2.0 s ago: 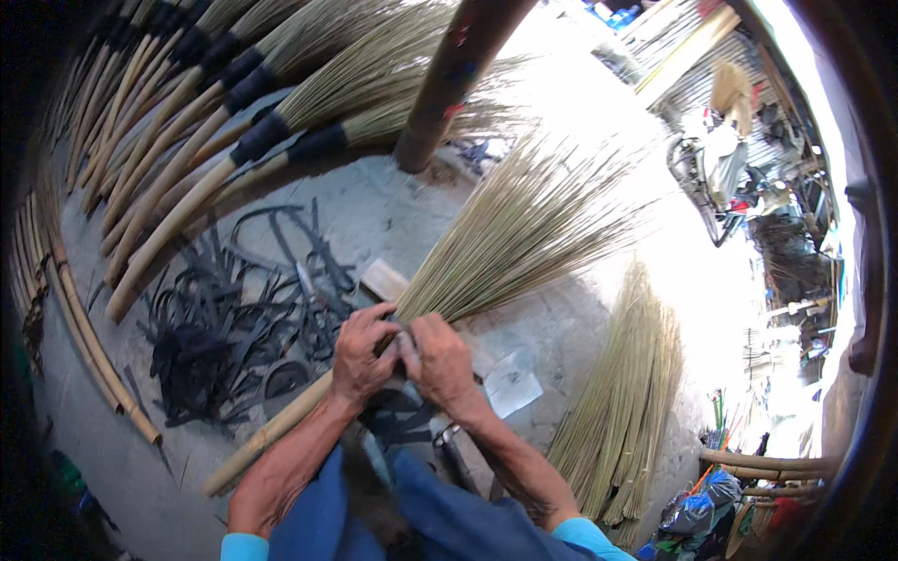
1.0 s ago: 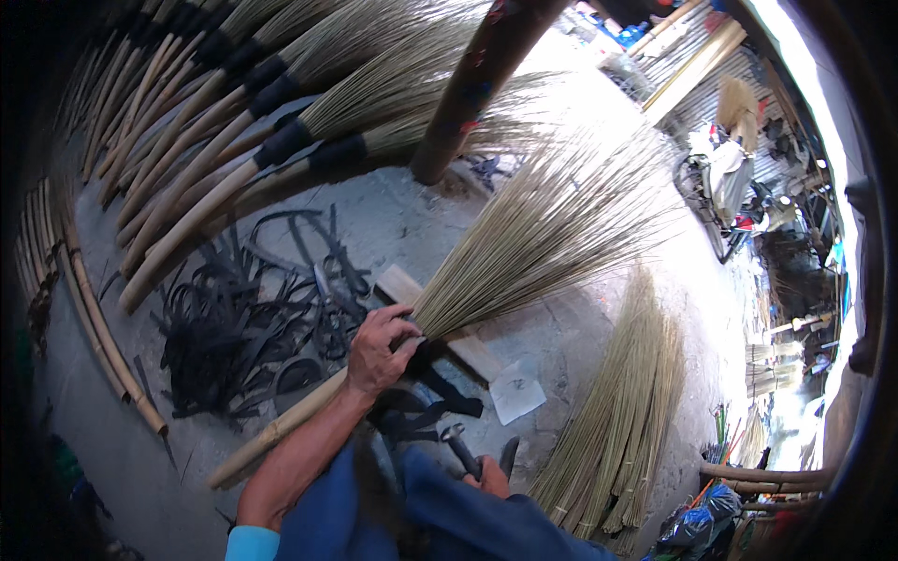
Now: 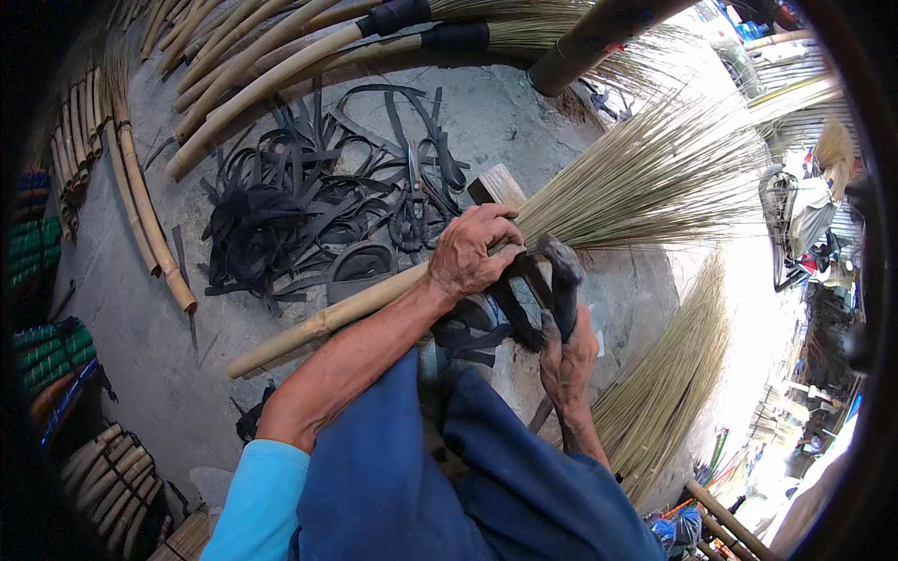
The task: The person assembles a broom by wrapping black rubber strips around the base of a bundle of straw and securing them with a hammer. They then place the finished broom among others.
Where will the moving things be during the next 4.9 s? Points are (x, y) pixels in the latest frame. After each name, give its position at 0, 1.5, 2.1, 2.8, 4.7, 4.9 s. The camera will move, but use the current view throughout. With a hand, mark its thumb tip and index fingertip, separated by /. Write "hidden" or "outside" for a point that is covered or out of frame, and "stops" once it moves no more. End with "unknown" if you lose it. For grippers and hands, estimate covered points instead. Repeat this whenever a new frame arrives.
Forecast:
straw broom with bamboo handle: (533, 227) (529, 231) (523, 229) (514, 215) (517, 217) (521, 228)
left hand: (515, 252)/(516, 238) (517, 262)/(509, 216) (497, 266)/(491, 213) (301, 290)/(292, 268) (311, 323)/(314, 309) (361, 267)/(366, 256)
right hand: (543, 317)/(555, 306) (546, 327)/(559, 307) (500, 384)/(511, 379) (501, 369)/(503, 361) (486, 374)/(474, 370) (490, 370)/(475, 368)

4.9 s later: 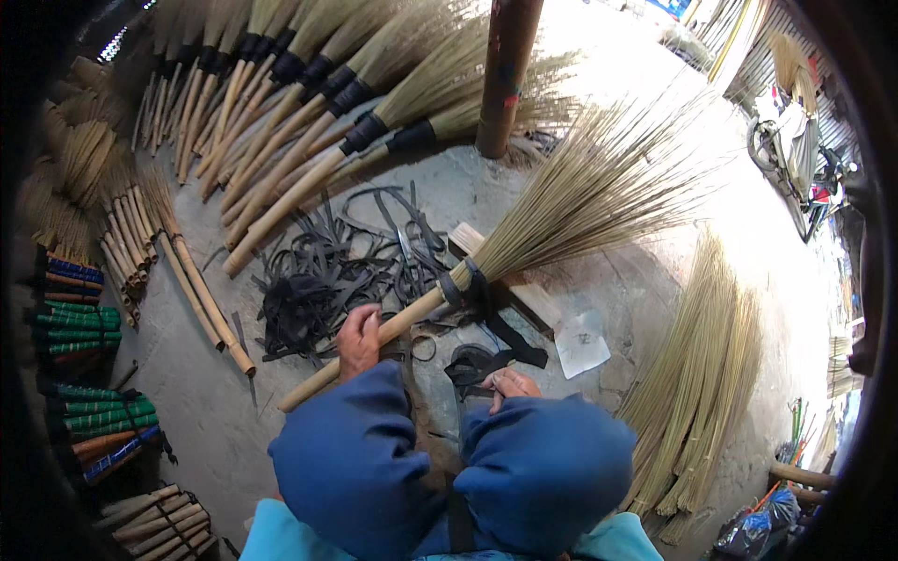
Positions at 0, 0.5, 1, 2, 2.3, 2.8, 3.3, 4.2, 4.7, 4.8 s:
straw broom with bamboo handle: (487, 264) (480, 273) (466, 281) (466, 287) (465, 286) (492, 279) (488, 288) (473, 296) (465, 280) (465, 281)
wide black rubber strip: (505, 332) (505, 332) (476, 324) (503, 376) (477, 357) stops
black-handled scissors: (410, 262) (410, 262) (410, 262) (410, 262) (410, 262) (410, 262) (422, 261) (421, 263) (451, 232) (450, 234)
left hand: (375, 316)/(377, 309) (468, 309)/(451, 273) (456, 307)/(439, 282) (450, 321)/(434, 292) (450, 324)/(432, 288) (466, 334)/(447, 309) (469, 331)/(454, 313) (465, 327)/(450, 301) (450, 321)/(432, 290) (451, 322)/(433, 290)
right hand: (493, 383)/(484, 387) (495, 360)/(497, 350) (481, 352)/(482, 353) (572, 440)/(577, 422) (505, 357)/(502, 341) (419, 285)/(431, 273) (420, 289)/(447, 279) (423, 254)/(435, 267) (479, 245)/(474, 221) (493, 254)/(486, 228)

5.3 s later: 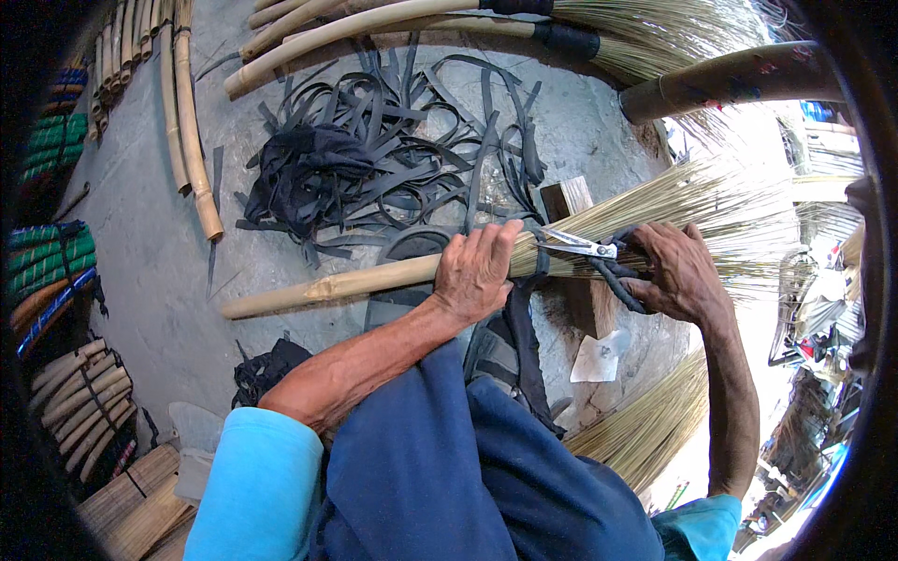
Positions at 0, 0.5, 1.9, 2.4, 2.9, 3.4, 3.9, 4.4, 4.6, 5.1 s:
straw broom with bamboo handle: (556, 250) (555, 249) (561, 262) (561, 265) (563, 266) (563, 267) (555, 254) (563, 258) (585, 249) (544, 247)
wide black rubber strip: (525, 339) (525, 339) (525, 339) (525, 339) (525, 339) (525, 339) (525, 339) (525, 339) (525, 339) (520, 288)
black-handled scissors: (603, 251) (598, 248) (606, 257) (607, 259) (608, 263) (604, 277) (546, 161) (472, 165) stops
left hand: (505, 280)/(517, 220) (507, 280)/(522, 218) (531, 247)/(535, 235) (541, 253)/(542, 242) (537, 254)/(544, 241) (536, 258)/(545, 246) (504, 265)/(487, 224) (522, 297)/(515, 238) (515, 290)/(506, 235) (518, 276)/(508, 225)
right hand: (623, 286)/(639, 240) (628, 273)/(630, 238) (634, 278)/(632, 246) (634, 281)/(634, 252) (631, 281)/(633, 253) (625, 302)/(634, 274) (555, 188)/(568, 162) (494, 182)/(503, 166) (517, 241)/(533, 222) (542, 286)/(534, 285)

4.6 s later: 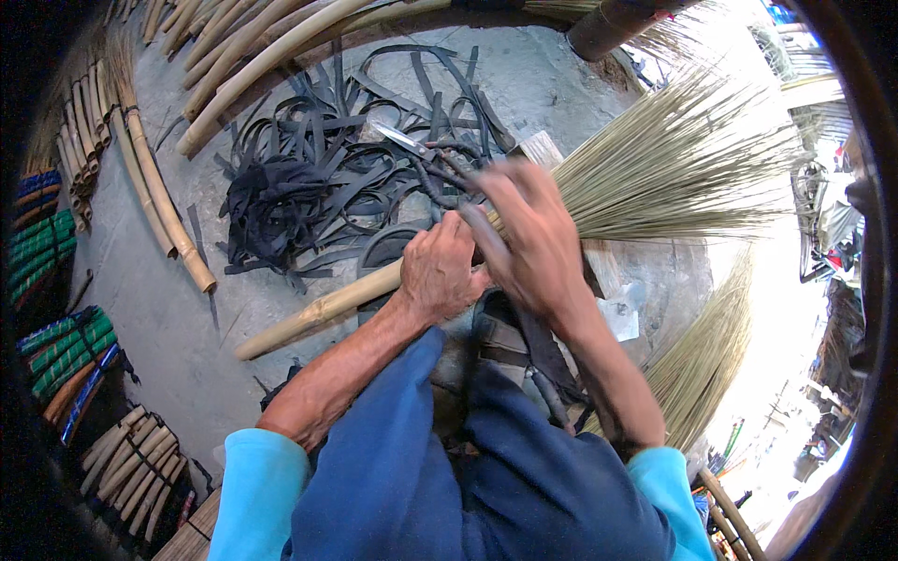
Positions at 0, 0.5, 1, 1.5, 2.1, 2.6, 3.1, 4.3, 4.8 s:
straw broom with bamboo handle: (564, 208) (518, 217) (503, 171) (536, 225) (540, 229) (532, 210) (527, 216) (540, 212) (538, 218)
wide black rubber strip: (537, 337) (510, 263) (484, 200) (522, 251) (531, 272) (510, 234) (515, 246) (532, 254) (531, 265)
left hand: (500, 268)/(476, 214) (497, 254)/(473, 204) (466, 185)/(445, 146) (517, 256)/(507, 202) (488, 250)/(485, 234) (455, 199)/(448, 204) (493, 265)/(487, 202) (473, 248)/(470, 237) (471, 252)/(467, 245)
right hand: (478, 220)/(488, 196) (531, 257)/(524, 257) (509, 201)/(510, 216) (549, 250)/(532, 270) (561, 280)/(556, 292) (533, 238)/(529, 255) (545, 259)/(532, 281) (553, 236)/(541, 239) (566, 291)/(576, 295)

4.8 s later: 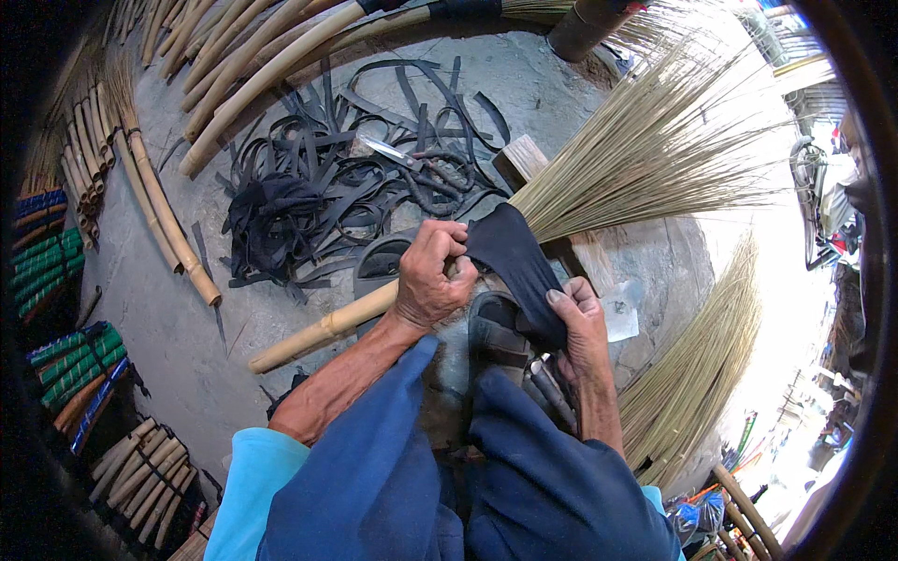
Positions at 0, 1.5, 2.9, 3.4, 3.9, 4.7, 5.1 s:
straw broom with bamboo handle: (523, 220) (504, 188) (515, 225) stops
wide black rubber strip: (521, 266) (484, 217) (493, 263) (486, 257) (488, 255) (495, 255) (516, 269)
left hand: (460, 257)/(455, 251) (463, 239)/(462, 181) (442, 257)/(439, 252) (442, 261)/(441, 260) (476, 264)/(477, 210) (487, 267)/(476, 213) (490, 269)/(462, 216)
right hand: (555, 290)/(566, 295) (508, 219)/(507, 230) (520, 277)/(519, 281) (519, 269)/(515, 273) (521, 265)/(513, 269) (503, 254)/(499, 273) (539, 250)/(528, 259)

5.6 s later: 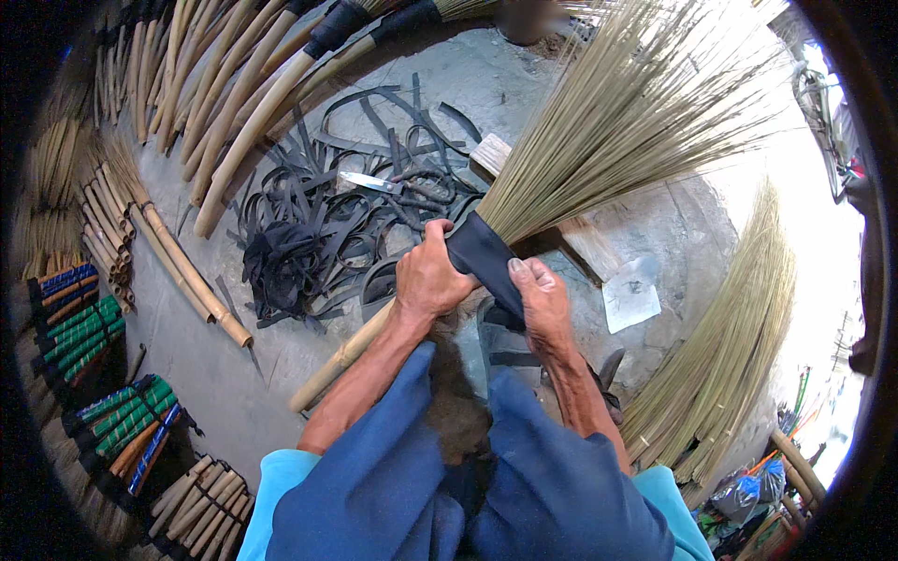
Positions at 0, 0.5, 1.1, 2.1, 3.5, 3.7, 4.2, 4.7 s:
straw broom with bamboo handle: (494, 224) (507, 220) (514, 219) (512, 213) (503, 201) (503, 202) (505, 202) (502, 194)
wide black rubber strip: (487, 261) (491, 249) (497, 245) (497, 234) (495, 241) (493, 236) (495, 230) (491, 224)
left hand: (484, 269)/(443, 228) (498, 263)/(469, 219) (500, 260)/(477, 220) (488, 193)/(480, 210) (466, 187)/(455, 187) (469, 186)/(458, 186) (476, 196)/(466, 193) (478, 188)/(466, 189)
right hand: (513, 256)/(511, 279) (507, 245)/(518, 271) (517, 244)/(527, 264) (500, 231)/(518, 248) (504, 221)/(503, 230) (501, 219)/(496, 234) (504, 223)/(499, 243) (493, 213)/(502, 235)

